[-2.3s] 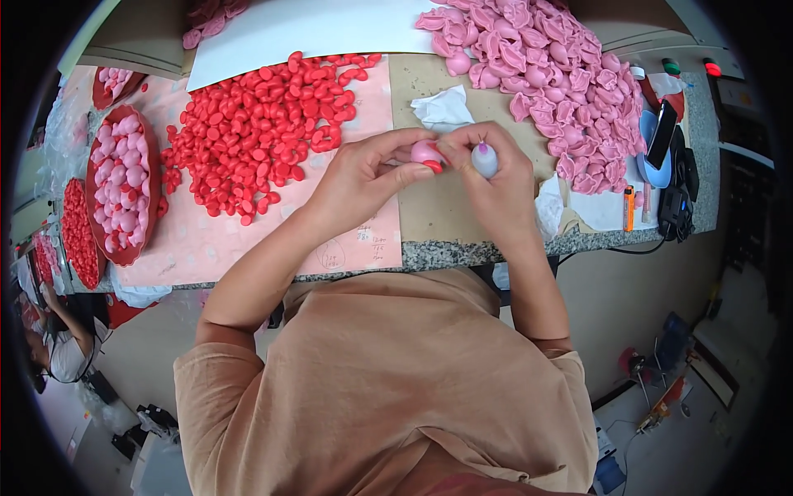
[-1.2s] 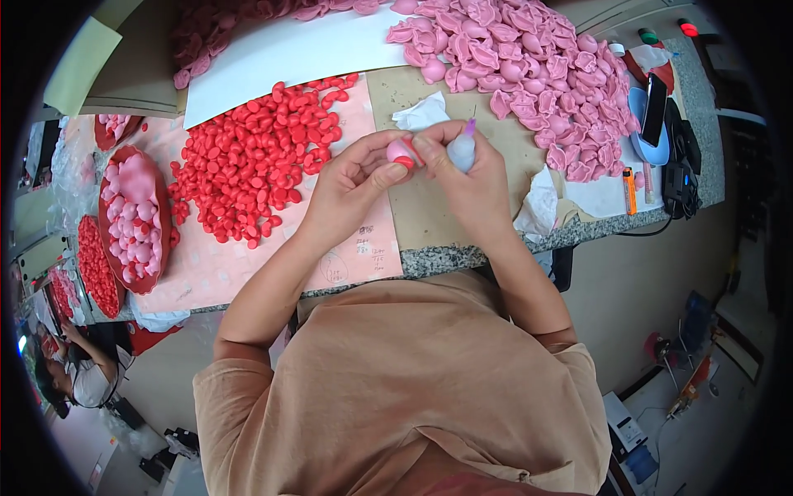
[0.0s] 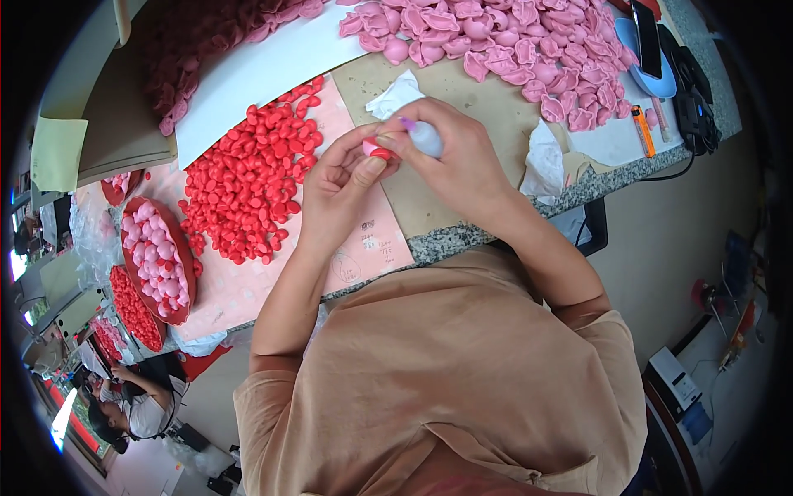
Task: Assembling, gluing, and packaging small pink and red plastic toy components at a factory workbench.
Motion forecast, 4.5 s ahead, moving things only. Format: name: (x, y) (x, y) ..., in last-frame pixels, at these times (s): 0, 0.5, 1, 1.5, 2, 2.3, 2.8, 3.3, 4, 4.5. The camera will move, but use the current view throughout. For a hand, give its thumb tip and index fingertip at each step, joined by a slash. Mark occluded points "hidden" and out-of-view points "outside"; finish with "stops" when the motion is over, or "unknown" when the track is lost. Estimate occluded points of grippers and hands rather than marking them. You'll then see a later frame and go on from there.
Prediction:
pink round toy with red feet: (377, 149) (382, 154) (392, 160) (392, 159) (391, 153) (387, 149) (390, 151) (389, 151) (389, 150) (383, 142)
glue bottle with purple nozzle: (424, 138) (419, 143) (416, 146) (424, 153) (425, 147) (418, 145) (421, 146) (421, 147) (450, 133) (451, 137)
left hand: (379, 158)/(379, 125) (388, 166)/(380, 129) (400, 177)/(394, 140) (399, 172)/(392, 133) (401, 169)/(392, 131) (395, 168)/(390, 133) (396, 165)/(392, 135) (395, 166)/(389, 134) (395, 166)/(390, 130) (384, 160)/(380, 123)
right hand: (393, 136)/(398, 125) (392, 142)/(398, 128) (392, 151)/(397, 135) (403, 156)/(402, 141) (410, 147)/(406, 132) (410, 139)/(402, 125) (412, 140)/(399, 127) (410, 138)/(402, 128) (407, 145)/(411, 136) (410, 146)/(425, 131)

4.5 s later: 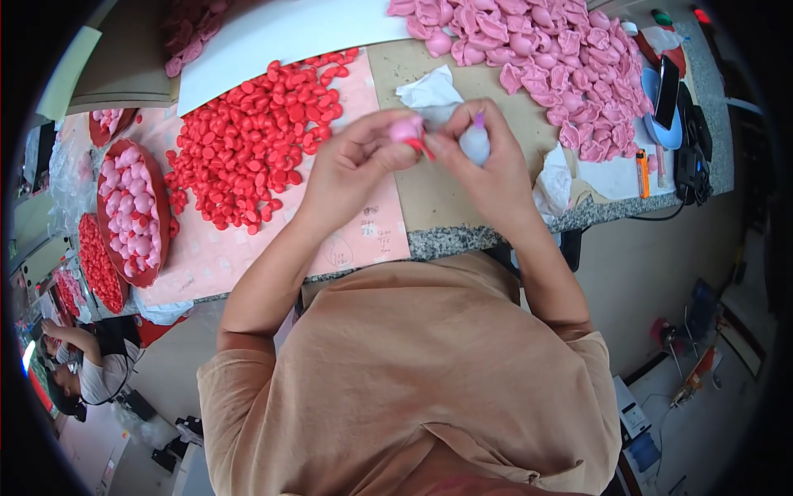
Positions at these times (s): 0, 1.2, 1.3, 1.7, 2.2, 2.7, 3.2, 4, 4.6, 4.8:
pink round toy with red feet: (406, 131) (383, 116) (388, 121) (376, 112) (382, 112) (358, 122) (353, 125) (351, 114) (372, 115) (369, 114)
glue bottle with purple nozzle: (475, 143) (463, 90) (441, 93) (461, 88) (445, 93) (458, 95) (454, 98) (431, 108) (435, 103) (421, 112)
left hand: (405, 150)/(406, 112) (382, 138)/(376, 93) (389, 142)/(383, 97) (377, 135)/(369, 92) (376, 126)/(377, 86) (354, 120)/(370, 89) (331, 101)/(376, 88) (320, 95)/(366, 77) (349, 105)/(366, 77) (344, 105)/(368, 79)
right hand: (432, 142)/(451, 131) (409, 108)/(405, 86) (395, 110)/(390, 85) (414, 97)/(408, 93) (400, 98)/(392, 91) (415, 91)/(406, 87) (412, 92)/(406, 90) (385, 113)/(385, 105) (389, 111)/(380, 91) (377, 126)/(370, 98)

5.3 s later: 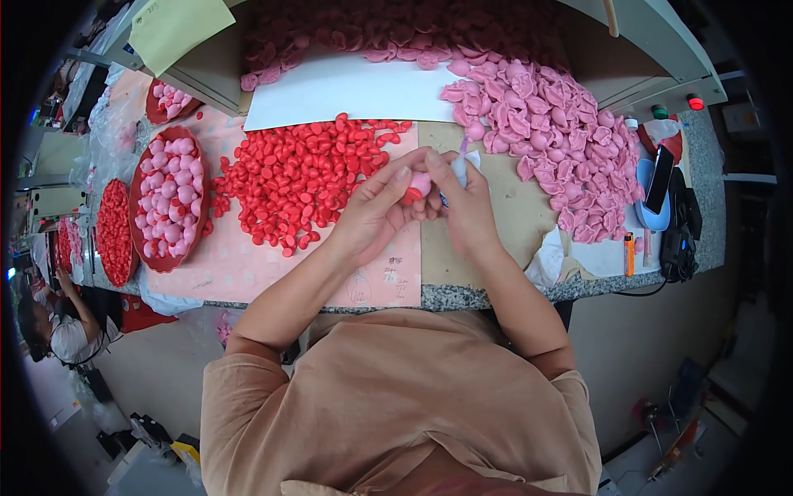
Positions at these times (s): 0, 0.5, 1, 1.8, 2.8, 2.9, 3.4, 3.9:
pink round toy with red feet: (418, 186) (412, 170) (410, 166) (408, 172) (415, 174) stops
left hand: (403, 170)/(428, 155) (391, 162)/(414, 144) (391, 161)/(411, 139) (414, 189)/(408, 150) (416, 195)/(418, 153) (417, 195)/(416, 154) (419, 197)/(417, 155) (413, 191)/(415, 156)
right hand: (425, 165)/(424, 175) (442, 163)/(428, 162) (432, 171)/(424, 160) (427, 176)/(413, 164) (425, 176)/(412, 164) (430, 174)/(412, 163) (433, 170)/(414, 167) (423, 178)/(419, 155)

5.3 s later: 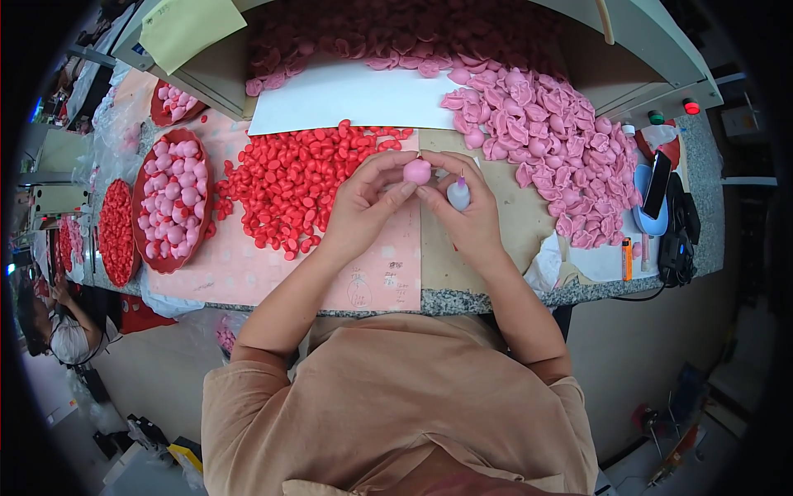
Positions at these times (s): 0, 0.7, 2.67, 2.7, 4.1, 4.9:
glue bottle with purple nozzle: (458, 195) (464, 189) (619, 281) (614, 286) (481, 261) (466, 253)
crumpled white tissue: (544, 262) (544, 262) (544, 262) (544, 262) (480, 196) (476, 192)
left hand: (409, 187)/(410, 153) (409, 188)/(411, 156) (456, 216)/(456, 206) (468, 219)/(468, 209) (466, 193)/(470, 195) (453, 200)/(461, 187)
right hand: (424, 193)/(427, 157) (430, 183)/(428, 154) (604, 268)/(609, 252) (604, 276)/(607, 258) (495, 256)/(464, 249) (478, 253)/(449, 245)

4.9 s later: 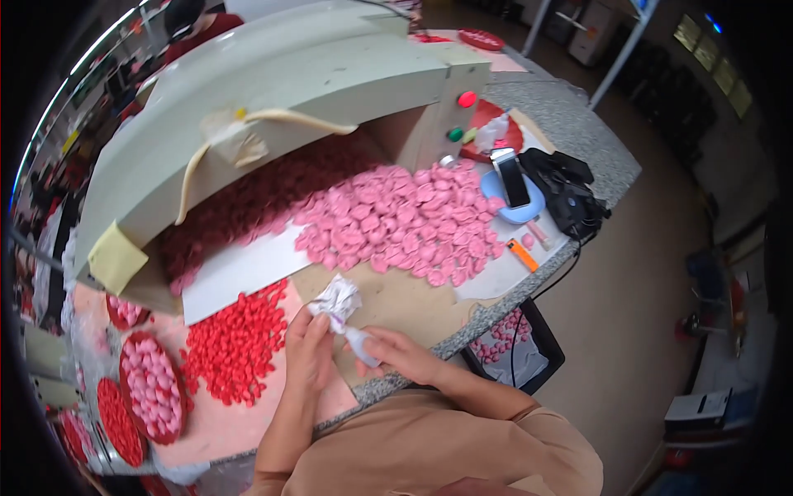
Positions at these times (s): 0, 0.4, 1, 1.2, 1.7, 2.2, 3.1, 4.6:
glue bottle with purple nozzle: (361, 346) (363, 336) (401, 319) (395, 319) (279, 323) (314, 336) (348, 297) (342, 319)
crumpled white tissue: (337, 301) (340, 295) (385, 293) (389, 293) (389, 293) (396, 285) (420, 298) (420, 298)
crumpled white tissue: (338, 293) (338, 293) (338, 293) (338, 293) (338, 293) (333, 292) hidden (385, 295)
small red triangular piece: (353, 337) (353, 337) (353, 337) (353, 337) (351, 338) hidden hidden (403, 325)
left hand: (322, 316)/(328, 303) (318, 302)/(320, 295) (366, 314)/(366, 288) (378, 338)/(377, 313) (283, 334)/(279, 315) (318, 352)/(312, 330) (229, 355)/(232, 345) (214, 339)/(207, 330)
right hand: (365, 341)/(348, 347) (363, 337)/(349, 337) (401, 338)/(393, 305) (396, 337)/(401, 285) (364, 347)/(357, 335) (349, 319)/(334, 299) (338, 298)/(335, 281) (340, 318)/(332, 310)

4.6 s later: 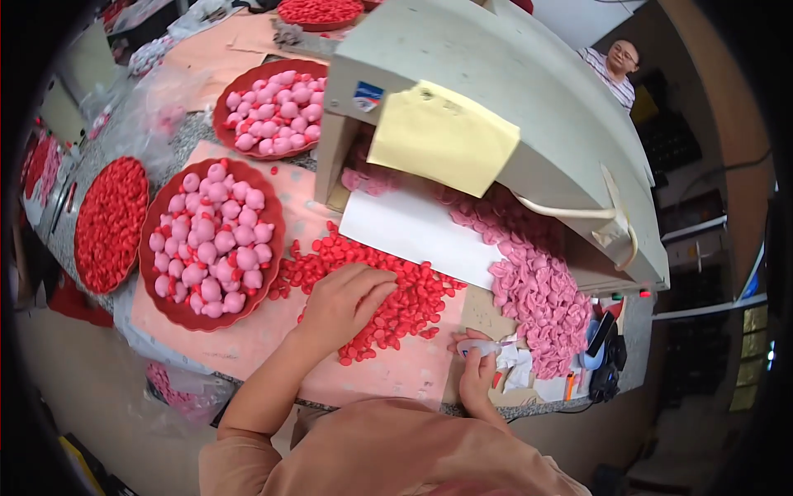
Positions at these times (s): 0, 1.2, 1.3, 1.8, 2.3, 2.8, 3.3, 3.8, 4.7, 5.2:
glue bottle with purple nozzle: (473, 348) (473, 348) (468, 347) (475, 345) (497, 308) (482, 328) (514, 328) (496, 318) (509, 310) (513, 313)
pink plastic half shell: hidden hidden hidden hidden (455, 266) (457, 290) (454, 290) (421, 254) (489, 294) (487, 292)
left hand: (388, 289)/(391, 274) (468, 174)/(460, 159) (461, 173)/(454, 161) (476, 156)/(476, 144) (471, 271)/(473, 262) (447, 286)/(456, 274) (442, 287)/(457, 269) (408, 251)/(421, 232) (479, 297)/(489, 285) (474, 287)/(485, 279)
right hand: (474, 347)/(468, 334) (469, 348)/(464, 337) (464, 348)/(459, 337) (473, 343)/(465, 329) (490, 309)/(484, 294) (469, 328)/(471, 307) (515, 334)/(507, 320) (474, 311)/(484, 302) (498, 294)/(500, 278) (501, 300)/(509, 278)

